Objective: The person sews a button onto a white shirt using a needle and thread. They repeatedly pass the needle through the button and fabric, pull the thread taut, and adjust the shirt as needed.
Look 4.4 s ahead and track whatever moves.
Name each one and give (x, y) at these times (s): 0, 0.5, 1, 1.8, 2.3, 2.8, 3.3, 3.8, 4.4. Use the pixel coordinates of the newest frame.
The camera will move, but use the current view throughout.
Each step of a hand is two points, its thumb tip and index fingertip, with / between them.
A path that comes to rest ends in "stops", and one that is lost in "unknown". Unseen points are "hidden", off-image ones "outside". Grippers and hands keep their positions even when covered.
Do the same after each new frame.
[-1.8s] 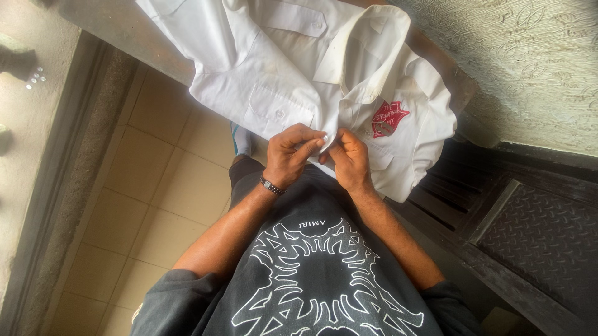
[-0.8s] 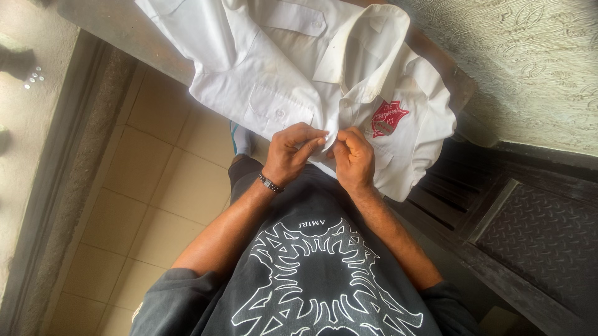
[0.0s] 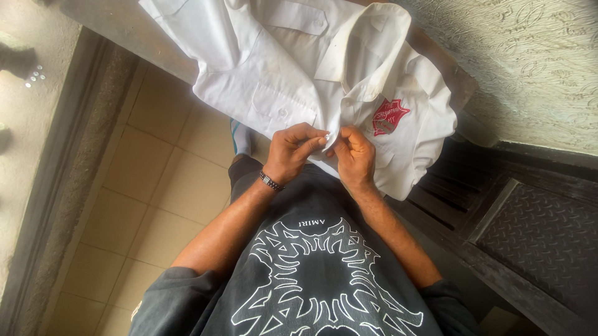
white shirt with red badge: (315, 87) (316, 86) (319, 91) (319, 89) (322, 82) (344, 93) (338, 93) (340, 96) (343, 99)
needle with white thread: hidden (332, 138) (331, 136) (329, 133) (346, 144) (349, 178) (334, 153) (335, 144) (338, 142)
left hand: (323, 141)/(327, 136) (322, 136)/(325, 132) (321, 139)/(323, 136) (321, 140)/(320, 133) (323, 141)/(326, 131) (340, 136)/(344, 137) (331, 130)/(329, 133) (342, 134)/(344, 137) (342, 135)/(356, 135)
right hand: (332, 136)/(332, 139) (331, 140)/(329, 138) (330, 140)/(336, 132) (330, 138)/(334, 127) (366, 149)/(362, 143) (370, 194)/(367, 189) (332, 162)/(336, 154) (328, 152)/(327, 149) (331, 151)/(329, 147)

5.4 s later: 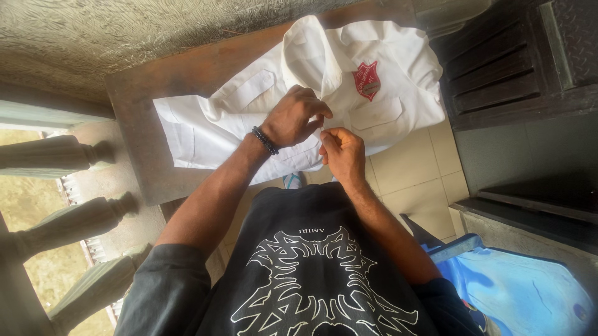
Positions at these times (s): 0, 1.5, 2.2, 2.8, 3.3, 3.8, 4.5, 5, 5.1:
needle with white thread: (322, 132) (325, 132) (320, 135) (323, 127) (369, 110) (437, 98) (435, 96) (448, 102) (451, 103)
left hand: (319, 120)/(327, 116) (321, 130)/(323, 124) (318, 129)/(319, 125) (318, 129)/(319, 125) (313, 127)/(314, 124) (307, 126)/(309, 124) (315, 133)/(314, 132) (309, 134)/(307, 131) (310, 134)/(308, 131)
right hand: (323, 134)/(320, 138) (326, 134)/(335, 129) (320, 143)/(332, 130) (326, 128)/(324, 129) (446, 89)/(441, 86) (589, 81)/(568, 87) (597, 59)/(577, 68) unknown

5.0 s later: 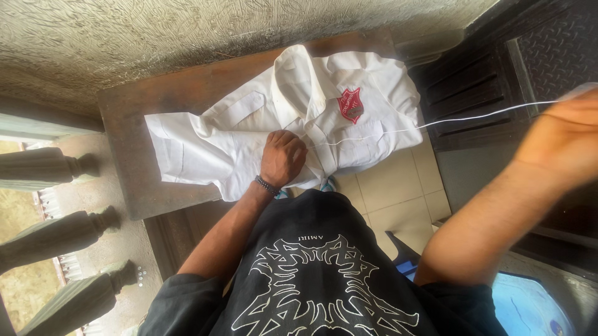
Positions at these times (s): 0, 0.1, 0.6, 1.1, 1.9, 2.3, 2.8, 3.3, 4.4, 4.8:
needle with white thread: (433, 124) (435, 125) (312, 148) (328, 138) (350, 130) (350, 126) (361, 144) (357, 136) (315, 152) (319, 145)
left hand: (304, 151)/(302, 148) (305, 151)/(303, 148) (308, 153)/(306, 149) (302, 152)/(300, 150) (303, 152)/(302, 149) (303, 159)/(290, 144) (304, 152)/(301, 154) (304, 160)/(304, 156) stops

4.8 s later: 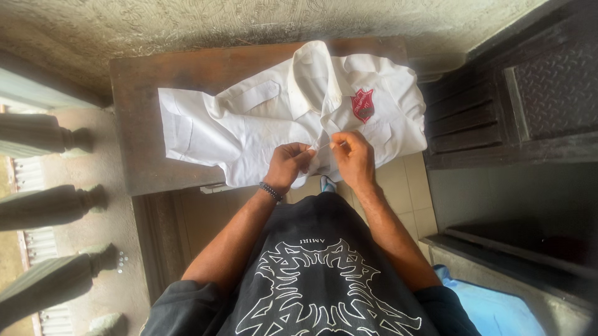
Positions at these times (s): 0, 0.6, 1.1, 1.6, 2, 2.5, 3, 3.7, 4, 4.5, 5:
white shirt with red badge: (300, 118) (289, 129) (290, 135) (289, 132) (289, 129) (286, 130) (284, 132) stops
needle with white thread: (327, 146) (314, 157) (306, 166) (303, 164) (301, 164) stops
left hand: (313, 151)/(314, 157) (297, 160)/(301, 163) (295, 164)/(300, 166) (293, 164)/(297, 166) (292, 163)/(297, 165) (293, 163)/(301, 167) (291, 163)/(298, 167) stops
right hand: (332, 143)/(333, 137) (326, 152)/(321, 148) (314, 162)/(307, 163) (310, 162)/(301, 161) (308, 162)/(301, 160) (308, 160)/(304, 162) (304, 160)/(300, 163) (302, 159)/(301, 165) stops

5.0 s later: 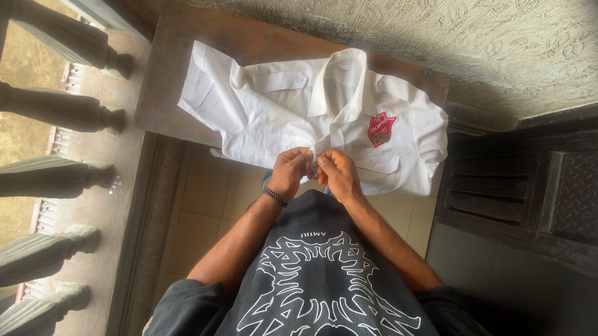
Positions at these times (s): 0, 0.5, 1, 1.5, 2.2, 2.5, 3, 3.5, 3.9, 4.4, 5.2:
needle with white thread: (316, 157) (335, 151) (319, 149) (321, 150) (326, 151) (326, 155) (324, 156) (320, 151) (326, 160) (316, 146) (354, 136)
left hand: (309, 153)/(315, 156) (306, 152)/(310, 155) (310, 150)/(313, 155) (317, 155)/(317, 159) (315, 153)/(316, 157) (321, 160)/(318, 159) (317, 151)/(316, 155) (318, 153)/(315, 154) (308, 145)/(311, 151) (314, 147)/(315, 152) (313, 151)/(314, 156)
right hand: (321, 157)/(318, 163) (335, 158)/(334, 150) (328, 151)/(328, 149) (323, 143)/(326, 142) (333, 146)/(337, 150) (327, 141)/(332, 145) (335, 158)/(335, 161) (324, 149)/(327, 152) (327, 161)/(327, 165) (321, 146)/(322, 143) (429, 86)/(419, 87)

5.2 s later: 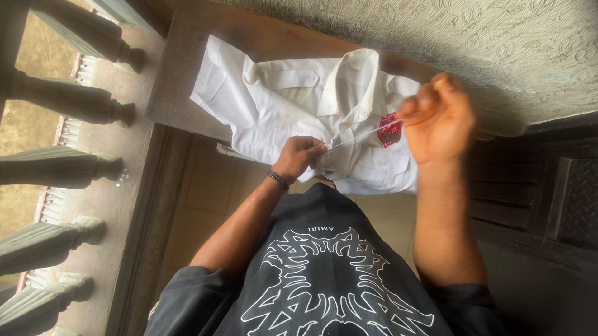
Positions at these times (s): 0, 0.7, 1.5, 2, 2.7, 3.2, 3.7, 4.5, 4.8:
needle with white thread: (369, 133) (335, 144) (402, 84) (456, 71) (357, 136) (333, 150) (333, 152) (346, 147) (335, 156)
right hand: (448, 87)/(438, 88) (343, 147)/(342, 142) (464, 86)/(457, 87) (553, 56)/(540, 56) (357, 135)/(353, 129) (340, 150)/(340, 149) (342, 153)/(338, 156) (352, 142)/(352, 143) (341, 158)/(339, 159)

